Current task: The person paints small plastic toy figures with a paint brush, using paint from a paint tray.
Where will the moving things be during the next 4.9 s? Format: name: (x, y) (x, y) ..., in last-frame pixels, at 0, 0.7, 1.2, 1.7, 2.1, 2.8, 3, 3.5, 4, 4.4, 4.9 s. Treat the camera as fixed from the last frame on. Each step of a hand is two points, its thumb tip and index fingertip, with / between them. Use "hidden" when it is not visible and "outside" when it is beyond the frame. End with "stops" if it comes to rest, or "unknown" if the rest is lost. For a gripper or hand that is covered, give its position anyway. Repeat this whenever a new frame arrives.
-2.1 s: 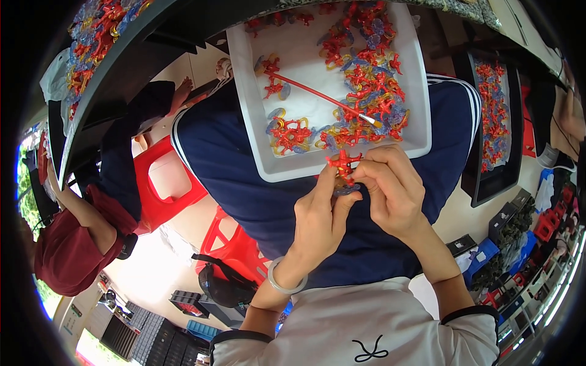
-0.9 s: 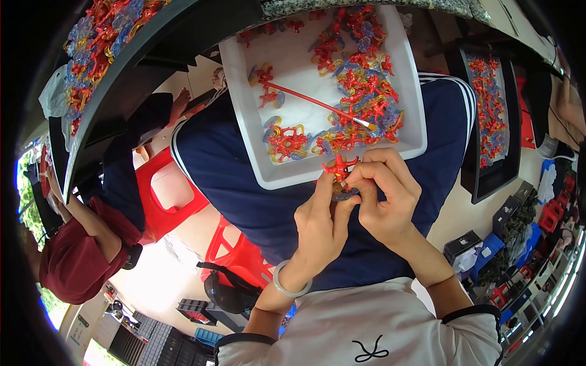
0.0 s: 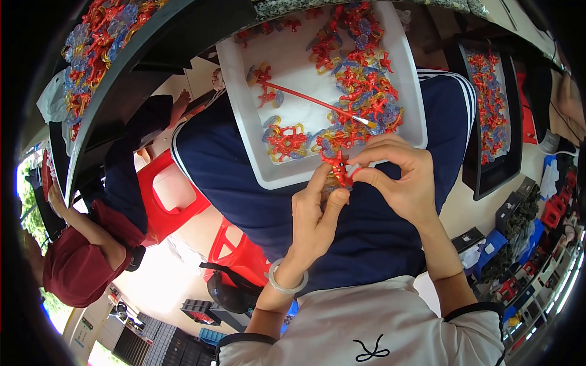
red and yellow toy figure with blue base: (338, 172) (338, 177) (336, 176) (338, 177) (340, 179) (343, 183) (347, 186) (349, 180) (349, 177) (350, 175) (340, 173)
small red triangular piece: (360, 160) (349, 168) (346, 177) (348, 175) (348, 178) (355, 177) (363, 166) (359, 169) (366, 157) (374, 148) (345, 170)
left hand: (346, 186)/(336, 167) (340, 190)/(343, 172) (342, 190)/(338, 169) (343, 190)/(337, 171) (346, 191)/(343, 173) (351, 198)/(344, 178) (354, 202)/(347, 180) (362, 196)/(344, 168) (362, 196)/(343, 168) (360, 193)/(344, 170) (346, 184)/(339, 168)
right hand: (357, 177)/(356, 160) (355, 176)/(350, 165) (353, 174)/(349, 164) (353, 175)/(349, 165) (356, 180)/(351, 170) (359, 180)/(354, 168) (365, 175)/(363, 162) (362, 177)/(363, 162) (367, 167)/(366, 153) (369, 162)/(370, 145) (355, 176)/(351, 163)

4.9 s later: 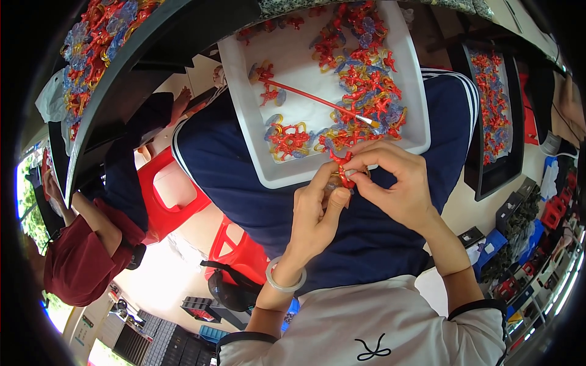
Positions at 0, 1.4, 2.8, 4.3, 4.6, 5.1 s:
red and yellow toy figure with blue base: (342, 173) (320, 170) (356, 173) (360, 190) (357, 183) (356, 186)
red-handled paint brush: (322, 102) (320, 100) (468, 212) (493, 239) (469, 265) (475, 248)
small red triangular piece: (350, 173) (316, 113) (300, 114) stops
left hand: (349, 185)/(341, 169) (317, 191)/(329, 162) (370, 199)/(361, 169) (375, 219)/(365, 180) (377, 216)/(363, 176) (378, 211)/(353, 184)
right hand: (358, 177)/(355, 164) (326, 117)/(326, 104) (394, 198)/(391, 190) (406, 224)/(411, 216) (396, 236)/(403, 230) (400, 222)/(403, 213)

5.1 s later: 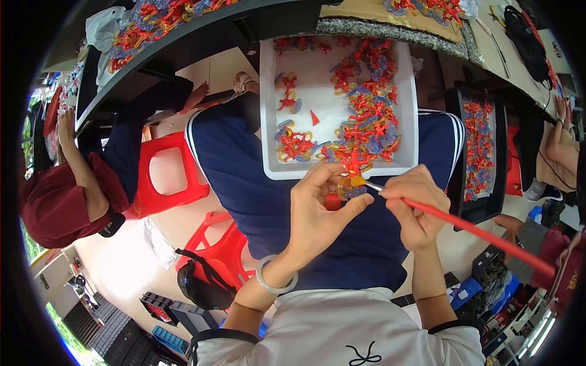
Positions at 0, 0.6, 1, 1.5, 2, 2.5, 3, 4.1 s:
red and yellow toy figure with blue base: (354, 174) (351, 172) (355, 164) (352, 162) (356, 172) (357, 180) (348, 173) (351, 171)
red-handled paint brush: (453, 221) (454, 198) (417, 197) (450, 179) (460, 176) (469, 153) (460, 186) (463, 185)
left hand: (370, 198)/(352, 173) (355, 189)/(343, 162) (361, 180)/(331, 138) (366, 188)/(343, 143) (370, 198)/(344, 151) (364, 202)/(348, 156) (361, 200)/(338, 153) (355, 197)/(339, 153)
right hand: (390, 198)/(393, 191) (403, 168)/(406, 158) (375, 162)/(390, 159) (413, 172)/(402, 158) (394, 171)/(388, 170) (393, 161)/(389, 162) (384, 179)/(380, 177) (396, 178)/(390, 176)

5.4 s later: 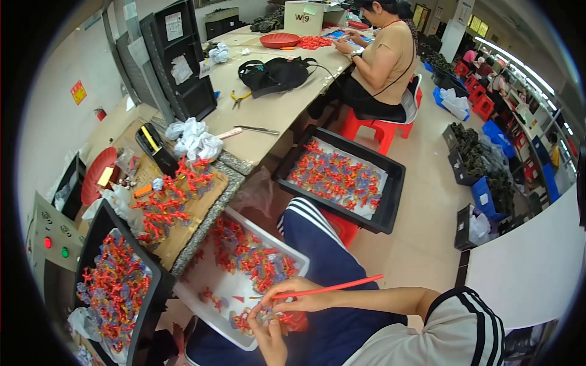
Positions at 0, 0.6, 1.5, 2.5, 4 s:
red-handled paint brush: (316, 291) (317, 301) (324, 308) (322, 304) (300, 272)
left hand: (274, 319)/(262, 306) (261, 319)/(260, 308) (256, 319)/(259, 309) (259, 317)/(259, 305) (272, 321)/(268, 315)

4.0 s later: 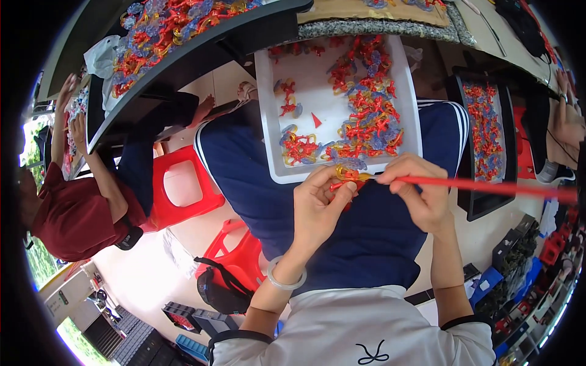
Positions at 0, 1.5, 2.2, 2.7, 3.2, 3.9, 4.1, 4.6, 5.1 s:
red and yellow toy figure with blue base: (348, 179) (356, 181) (352, 178) (351, 173) (356, 177) (359, 188) (355, 172) (350, 167) (352, 165)
red-handled paint brush: (462, 184) (467, 190) (461, 206) (453, 213) (423, 211) (423, 183) (443, 179) (449, 187) (459, 173)
left hand: (353, 185)/(354, 173) (355, 187)/(359, 180) (356, 185)/(356, 169) (345, 178)/(354, 168) (358, 188)/(327, 150) (355, 194)/(358, 164) (351, 181)/(352, 158) (341, 177)/(345, 156) (346, 179)/(341, 156)
right hand: (389, 183)/(388, 179) (392, 188)/(392, 183) (385, 195)/(386, 189) (374, 186)/(375, 180) (372, 175)/(382, 169) (384, 154)/(379, 143) (399, 171)/(389, 151) (383, 186)/(378, 181) (390, 181)/(382, 178)

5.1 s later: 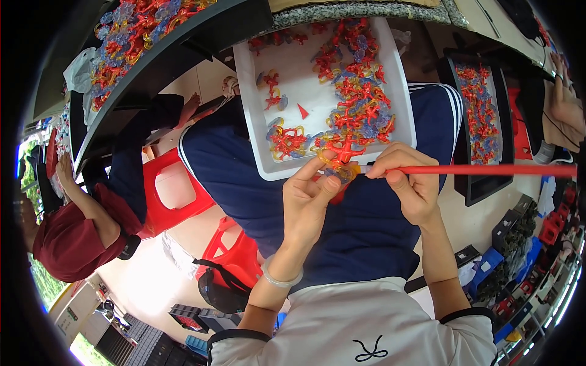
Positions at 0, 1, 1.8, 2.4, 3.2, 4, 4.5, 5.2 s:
red and yellow toy figure with blue base: (342, 160) (342, 164) (335, 160) (302, 160) (301, 152) (303, 153) stops
red-handled paint brush: (460, 169) (414, 194) (433, 192) (323, 110) (322, 103) stops
left hand: (337, 175)/(331, 150) (354, 186)/(336, 154) (348, 187)/(328, 138) (308, 170)/(303, 147) (307, 164)/(305, 141) (308, 166)/(308, 143) stops
right hand: (384, 177)/(375, 173) (357, 162)/(368, 156) (392, 175)/(377, 152) (344, 132)/(360, 135) unknown

